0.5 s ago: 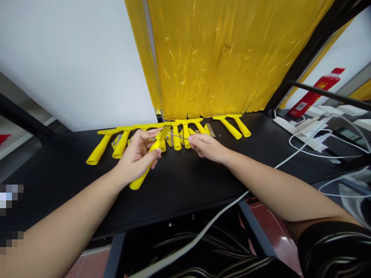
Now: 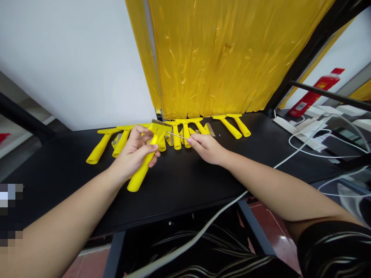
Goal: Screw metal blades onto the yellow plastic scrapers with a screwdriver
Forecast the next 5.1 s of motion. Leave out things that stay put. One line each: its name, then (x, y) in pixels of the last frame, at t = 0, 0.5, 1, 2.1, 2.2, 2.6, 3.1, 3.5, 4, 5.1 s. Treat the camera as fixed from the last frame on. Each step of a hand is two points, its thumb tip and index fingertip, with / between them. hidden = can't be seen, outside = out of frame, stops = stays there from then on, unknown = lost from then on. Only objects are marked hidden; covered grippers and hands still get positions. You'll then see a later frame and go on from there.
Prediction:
yellow plastic scraper: (148, 157) (148, 157) (152, 153) (147, 161) (147, 161) (148, 162) (158, 171) (161, 175) (157, 169) (150, 162)
small screwdriver: (185, 138) (185, 138) (187, 140) (196, 163) (196, 163) (196, 163) (196, 163) (196, 163) (195, 163) (186, 150)
left hand: (159, 147)/(147, 134) (158, 147)/(147, 135) (160, 156)/(159, 147) (159, 147)/(154, 140) (160, 148)/(155, 140) (162, 148)/(157, 140) (175, 156)/(173, 148) (179, 160)/(177, 151) (174, 159)/(175, 147) (165, 150)/(163, 139)
right hand: (186, 140)/(197, 148) (187, 140)/(197, 147) (186, 139)/(198, 147) (210, 134)/(211, 135) (218, 131)/(217, 132) (221, 136)/(219, 137) (181, 150)/(183, 149) (179, 152)/(185, 151) (186, 163)/(192, 150) (190, 157)/(196, 156)

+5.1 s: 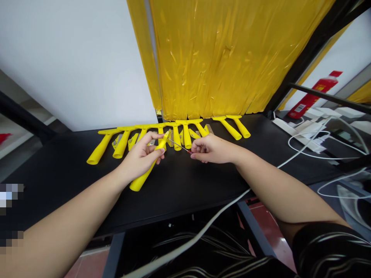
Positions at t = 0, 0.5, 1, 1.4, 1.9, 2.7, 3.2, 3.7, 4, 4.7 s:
yellow plastic scraper: (151, 163) (150, 160) (150, 160) (149, 159) (149, 159) (149, 159) (149, 159) (149, 158) (150, 158) (151, 143)
small screwdriver: (187, 151) (186, 141) (185, 142) (185, 138) (184, 137) (185, 136) (185, 137) (184, 138) (184, 140) (184, 142)
left hand: (165, 151)/(163, 140) (164, 150)/(160, 138) (163, 148)/(159, 138) (163, 147)/(157, 136) (162, 147)/(156, 136) (162, 147)/(157, 136) (161, 148)/(156, 137) (162, 149)/(156, 139) (161, 149)/(156, 139) (158, 146)/(160, 134)
right hand: (191, 158)/(196, 157) (190, 139)/(193, 146) (186, 138)/(190, 147) (184, 140)/(191, 143) (184, 137)/(192, 144) (185, 140)/(192, 141) (188, 135)/(194, 144) (186, 138)/(193, 145) (184, 140)/(190, 146) (185, 141)/(196, 150)

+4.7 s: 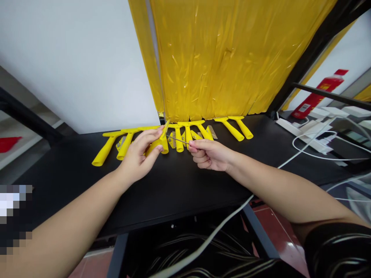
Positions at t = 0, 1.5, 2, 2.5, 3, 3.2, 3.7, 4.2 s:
yellow plastic scraper: (154, 145) hidden (161, 151) (152, 155) (151, 161) stops
small screwdriver: (187, 144) (188, 147) (189, 148) (187, 164) (192, 168) stops
right hand: (187, 143)/(198, 152) (187, 150)/(188, 152) (186, 149)/(191, 155) (187, 165)/(189, 168) (228, 123)/(228, 122) (242, 128)/(245, 124) (241, 128)/(243, 123) (230, 123)/(233, 121)

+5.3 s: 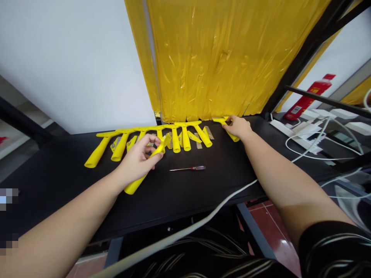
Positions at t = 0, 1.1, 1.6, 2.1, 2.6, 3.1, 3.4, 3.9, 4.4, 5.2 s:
yellow plastic scraper: (148, 163) (171, 144) (213, 129) stops
yellow plastic scraper: (202, 134) (202, 134) (202, 134) (202, 134) (202, 134) (201, 132) (191, 125) (162, 154) (156, 161) (158, 159)
yellow plastic clamp plate: (205, 133) (205, 133) (205, 133) (205, 133) hidden hidden hidden hidden (205, 134) (196, 161)
metal scraper blade: (209, 133) (209, 133) (209, 133) (209, 133) hidden hidden hidden hidden hidden (197, 154)
left hand: (164, 158)/(159, 146) (169, 147)/(164, 141) (172, 155)/(166, 146) (172, 158)/(168, 151) (172, 158)/(168, 152) (172, 160)/(168, 155) (173, 159)/(174, 153) (163, 144)/(165, 149) (168, 152)/(164, 157) (168, 152)/(164, 160)
right hand: (223, 126)/(227, 122) (178, 162)/(172, 151) (212, 130)/(214, 128) (212, 132)/(212, 128) (201, 132)/(205, 131) (198, 136)/(200, 130) (194, 136)/(196, 127) (197, 136)/(197, 139) (207, 138)/(209, 141) (205, 174)/(206, 171)

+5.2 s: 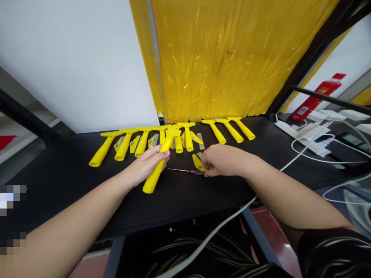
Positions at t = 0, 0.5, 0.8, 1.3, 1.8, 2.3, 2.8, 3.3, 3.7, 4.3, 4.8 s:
yellow plastic clamp plate: (198, 162) (193, 167) (193, 166) (190, 163) (190, 161) (203, 143) (214, 156) (217, 160) stops
metal scraper blade: (200, 155) (192, 159) (192, 159) (192, 159) (192, 159) (192, 159) (192, 159) (196, 161) (194, 162) (204, 161) (198, 146)
left hand: (171, 152)/(167, 160) (171, 153)/(166, 160) (171, 153)/(166, 160) (171, 153)/(167, 159) (171, 153)/(167, 160) (174, 157)/(170, 156) (176, 163)/(171, 162) stops
right hand: (208, 175)/(209, 172) (208, 168)/(200, 167) (207, 168)/(198, 165) (205, 163)/(200, 164) (201, 161)/(195, 163) (202, 138)/(205, 135) (211, 156)/(205, 153) (201, 164)/(198, 161) (201, 165)/(199, 162) (198, 160)/(198, 159) (196, 146)/(198, 142)

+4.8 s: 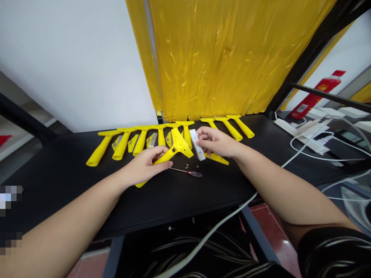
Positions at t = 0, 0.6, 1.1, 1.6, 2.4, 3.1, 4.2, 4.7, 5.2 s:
yellow plastic scraper: (164, 158) (168, 162) (167, 164) (167, 165) (168, 165) (168, 164) (169, 166) (169, 163) (169, 162)
yellow plastic clamp plate: (217, 158) (217, 158) (217, 158) (217, 158) (217, 158) (206, 147) (188, 159) (188, 155) (186, 156)
metal scraper blade: (197, 144) (194, 139) (190, 150) (191, 153) (192, 154) (191, 156) (195, 162) (193, 154) (192, 156)
left hand: (172, 163)/(167, 163) (176, 168)/(170, 169) (176, 169)/(172, 169) (175, 169)/(173, 168) (175, 170)/(178, 158) (173, 169)/(177, 158) (172, 169)/(186, 160) (170, 166)/(184, 158) (170, 164)/(183, 157)
right hand: (195, 145)/(196, 141) (197, 141)/(196, 143) (189, 155)/(193, 154) (187, 159)/(190, 155) (199, 147)/(203, 147) (204, 150)/(208, 149) (186, 153)/(193, 145) (184, 156)/(189, 153) (182, 152)/(190, 153)

